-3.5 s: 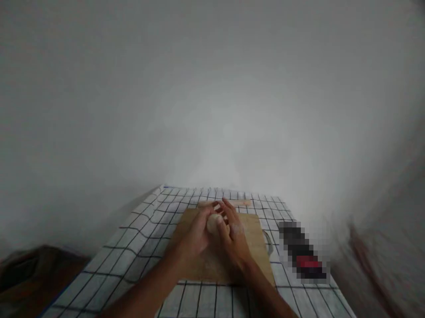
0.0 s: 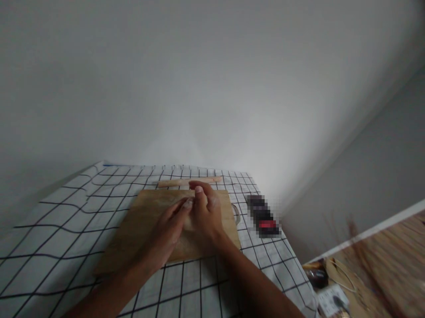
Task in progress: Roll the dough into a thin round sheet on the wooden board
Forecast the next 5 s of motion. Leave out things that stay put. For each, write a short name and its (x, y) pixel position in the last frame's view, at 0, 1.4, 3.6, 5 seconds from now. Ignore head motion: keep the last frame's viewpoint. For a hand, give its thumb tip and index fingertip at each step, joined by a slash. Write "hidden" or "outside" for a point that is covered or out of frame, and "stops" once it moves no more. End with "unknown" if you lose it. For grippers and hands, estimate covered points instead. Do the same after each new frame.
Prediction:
right hand: (198, 191)/(189, 187) (176, 215)/(158, 224) (201, 203)/(186, 191) (205, 210)/(174, 214)

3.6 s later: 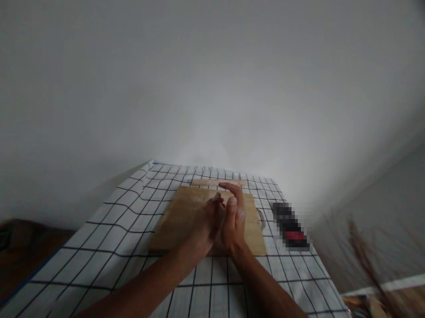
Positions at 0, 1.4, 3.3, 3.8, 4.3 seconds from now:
pale dough ball: hidden (223, 217) (208, 221) (209, 214) (222, 203)
left hand: (225, 197)/(225, 204) (229, 213)/(230, 211) unknown
right hand: (236, 200)/(222, 188) (240, 207)/(212, 206) (220, 199)/(208, 194) (196, 229)/(201, 196) (225, 194)/(216, 189)

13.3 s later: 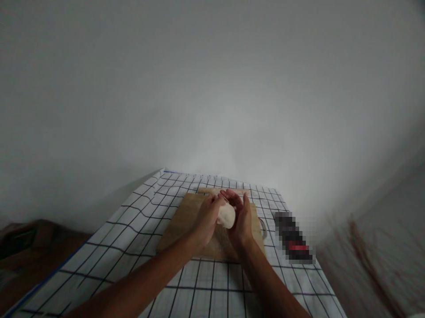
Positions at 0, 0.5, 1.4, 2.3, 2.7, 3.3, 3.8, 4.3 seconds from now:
pale dough ball: (226, 216) (229, 221) (225, 227) (218, 227) (215, 227) (219, 222) (223, 218) hidden
left hand: (229, 201)/(226, 202) (231, 200)/(236, 192) (234, 211)/(238, 205) (228, 227)/(240, 216) (229, 193)/(233, 189) (238, 215)/(243, 203) (229, 219)/(228, 214) (229, 222)/(234, 223)
right hand: (244, 194)/(230, 193) (243, 194)/(233, 189) (244, 196)/(236, 196) (239, 200)/(236, 196) (244, 197)/(243, 196) (245, 198)/(244, 196) stops

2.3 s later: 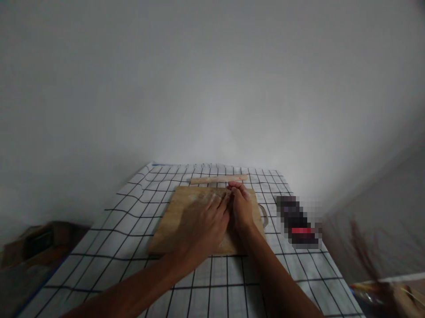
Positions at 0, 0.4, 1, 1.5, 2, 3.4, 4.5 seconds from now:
pale dough ball: (213, 221) (209, 221) (213, 216) (217, 211) hidden hidden hidden
left hand: (224, 220)/(236, 206) (221, 184)/(226, 178) (233, 206)/(239, 192) (224, 212)/(223, 206) (225, 215)/(231, 214) unknown
right hand: (234, 190)/(231, 185) (240, 186)/(238, 184) (241, 187)/(239, 184) (241, 185)/(241, 184) (243, 185)/(242, 184) stops

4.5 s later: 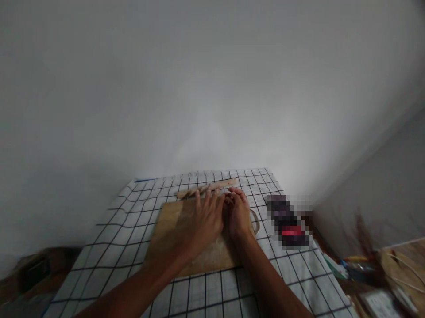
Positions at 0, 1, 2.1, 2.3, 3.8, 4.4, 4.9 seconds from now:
pale dough ball: hidden (214, 226) (204, 224) (205, 225) (217, 233) hidden hidden
left hand: (220, 212)/(226, 198) (220, 226)/(217, 219) (212, 227)/(209, 219) (214, 223)/(214, 218) (218, 209)/(223, 211) (230, 203)/(234, 195) (228, 207)/(234, 199)
right hand: (233, 195)/(234, 191) (234, 194)/(233, 191) (235, 195)/(234, 193) (235, 194)/(234, 192) (238, 193)/(237, 190) (242, 193)/(242, 190) (244, 192)/(243, 190)

